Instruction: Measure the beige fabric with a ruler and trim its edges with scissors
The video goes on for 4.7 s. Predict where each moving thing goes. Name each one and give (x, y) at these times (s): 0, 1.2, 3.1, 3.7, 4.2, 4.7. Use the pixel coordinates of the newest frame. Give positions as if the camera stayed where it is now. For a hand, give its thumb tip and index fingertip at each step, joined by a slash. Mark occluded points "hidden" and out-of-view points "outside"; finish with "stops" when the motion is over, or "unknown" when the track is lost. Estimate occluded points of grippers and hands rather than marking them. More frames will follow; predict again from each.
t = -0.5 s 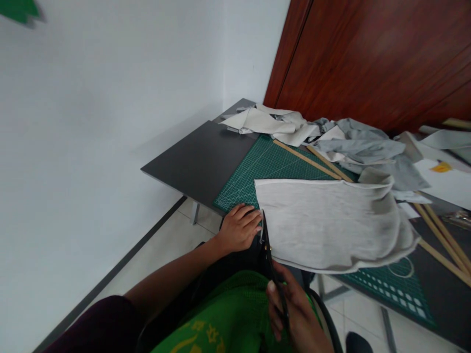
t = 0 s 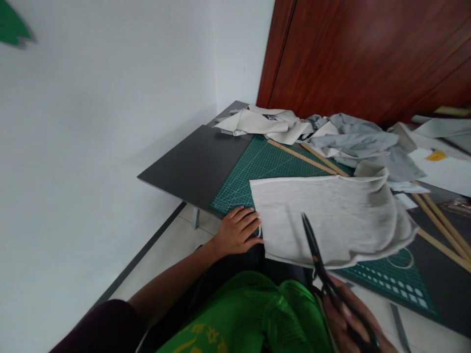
black scissors: hidden (373, 254) hidden (282, 258) (282, 255) (281, 254)
beige fabric piece: (331, 219) (331, 219) (347, 228) stops
left hand: (263, 243)/(262, 223) (234, 221)/(230, 209) (271, 237)/(272, 203) (272, 244)/(268, 214) (271, 250)/(269, 227) (269, 251)/(269, 230)

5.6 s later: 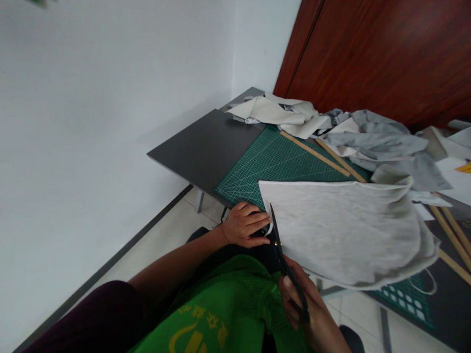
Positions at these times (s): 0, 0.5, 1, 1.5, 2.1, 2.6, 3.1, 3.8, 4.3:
black scissors: (279, 247) (279, 248) (279, 248) (279, 249) (278, 248) (279, 245) (276, 234) stops
left hand: (268, 244)/(270, 222) (270, 244)/(270, 220) (270, 238)/(268, 213) (270, 239)/(269, 213) (271, 244)/(268, 214) (272, 238)/(266, 205) stops
right hand: (284, 275)/(278, 255) (282, 276)/(278, 255) (282, 275)/(279, 256) (281, 276)/(278, 256) (279, 278)/(277, 255) (287, 272)/(280, 257) (280, 255)/(276, 242) stops

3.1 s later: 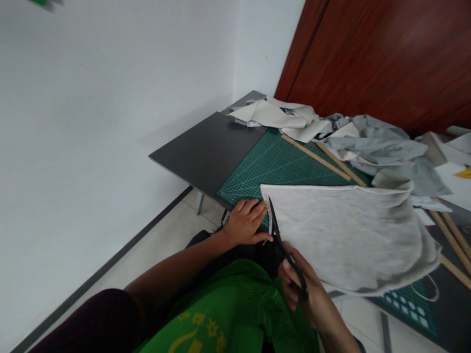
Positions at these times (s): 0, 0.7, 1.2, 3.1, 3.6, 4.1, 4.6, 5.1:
black scissors: (278, 238) (277, 238) (277, 238) hidden hidden (287, 256) (279, 241) (276, 235)
beige fabric piece: (352, 235) (352, 236) (352, 235) (360, 242) (358, 241) (355, 241) stops
left hand: (274, 244)/(268, 209) (274, 245)/(267, 210) (273, 250)/(267, 210) (264, 207)/(264, 196) (263, 189)/(265, 189) (261, 189)/(268, 197) (261, 201)/(265, 194) (261, 204)/(265, 193)

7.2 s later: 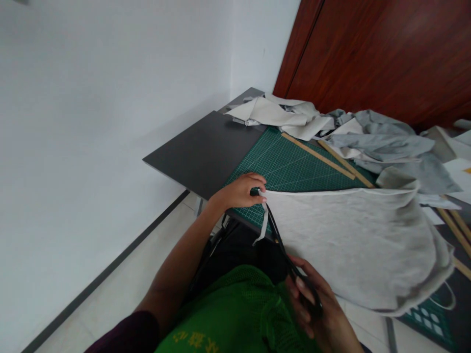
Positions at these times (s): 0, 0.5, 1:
black scissors: (280, 245) (278, 237) (277, 233)
right hand: (296, 274)/(285, 259) (292, 261)/(283, 252) (288, 257)/(281, 247)

